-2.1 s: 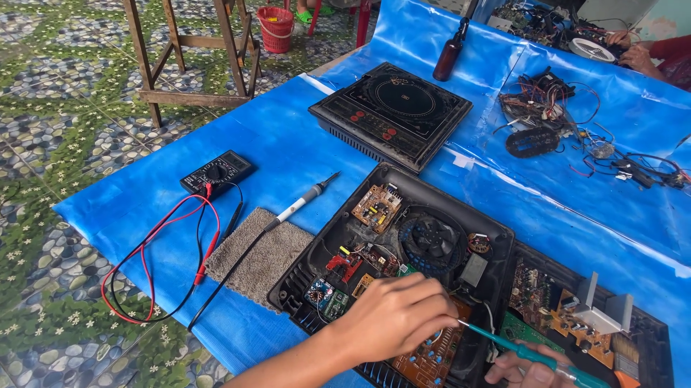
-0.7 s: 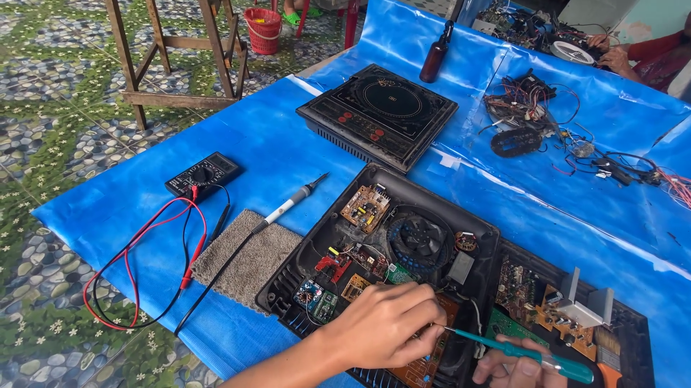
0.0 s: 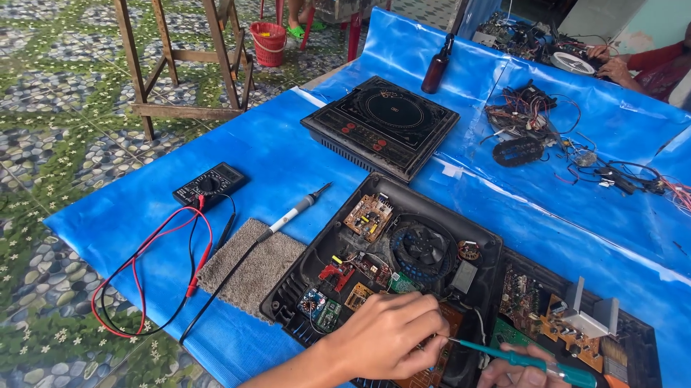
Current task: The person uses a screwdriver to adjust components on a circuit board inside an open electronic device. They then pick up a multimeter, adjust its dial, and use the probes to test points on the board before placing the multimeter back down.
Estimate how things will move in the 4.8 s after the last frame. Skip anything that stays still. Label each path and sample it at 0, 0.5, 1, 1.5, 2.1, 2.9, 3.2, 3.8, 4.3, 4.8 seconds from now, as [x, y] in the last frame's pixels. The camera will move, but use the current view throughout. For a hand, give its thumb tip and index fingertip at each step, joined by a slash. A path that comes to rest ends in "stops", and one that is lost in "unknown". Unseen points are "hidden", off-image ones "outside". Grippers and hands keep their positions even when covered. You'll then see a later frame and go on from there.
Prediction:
teal screwdriver: [523, 360] [525, 364] [523, 373] [525, 362] [522, 355] [453, 342] [463, 342] [441, 351] [428, 348] [433, 358]
left hand: [441, 334]/[435, 333] [439, 336]/[434, 334] [439, 335]/[432, 333] [439, 334]/[433, 334] [437, 322]/[431, 326] [403, 274]/[402, 247] [364, 283]/[356, 198] [395, 277]/[389, 274] [400, 291]/[387, 292] [391, 276]/[383, 276]
right hand: [531, 367]/[527, 352] [535, 372]/[530, 353] [543, 374]/[518, 363] [535, 375]/[531, 351] [543, 368]/[530, 342] [449, 350]/[462, 333] [457, 348]/[474, 337] [434, 360]/[449, 341] [422, 358]/[435, 341] [433, 369]/[448, 349]

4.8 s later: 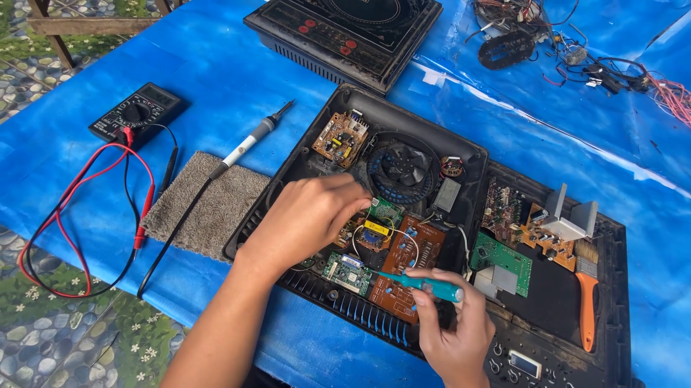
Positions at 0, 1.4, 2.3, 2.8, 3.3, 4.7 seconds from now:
teal screwdriver: [417, 283] [326, 227] [335, 222] [330, 221] [330, 225] [314, 229]
left hand: [368, 204]/[359, 205] [280, 265]/[290, 264] [281, 261]/[288, 263] [280, 261]/[287, 267] [280, 266]/[293, 261] [254, 239]/[277, 241]
right hand: [417, 295]/[432, 273] [322, 237]/[327, 198] [332, 231]/[341, 195] [325, 233]/[331, 201] [325, 236]/[332, 203] [312, 242]/[322, 216]

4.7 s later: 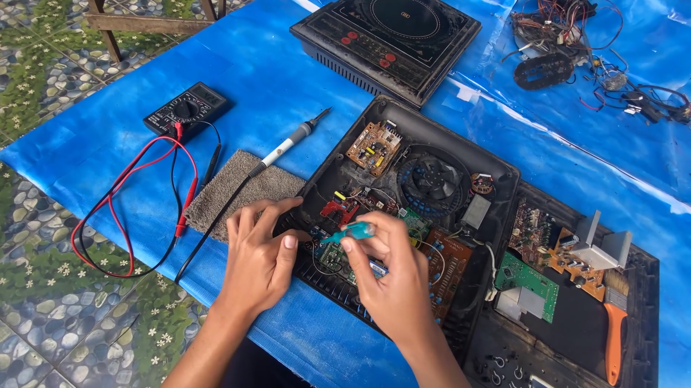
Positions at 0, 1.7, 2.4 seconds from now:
teal screwdriver: [348, 234] [628, 361] [581, 363]
right hand: [347, 246]/[359, 222] [641, 387]/outside [619, 347]/[629, 360]

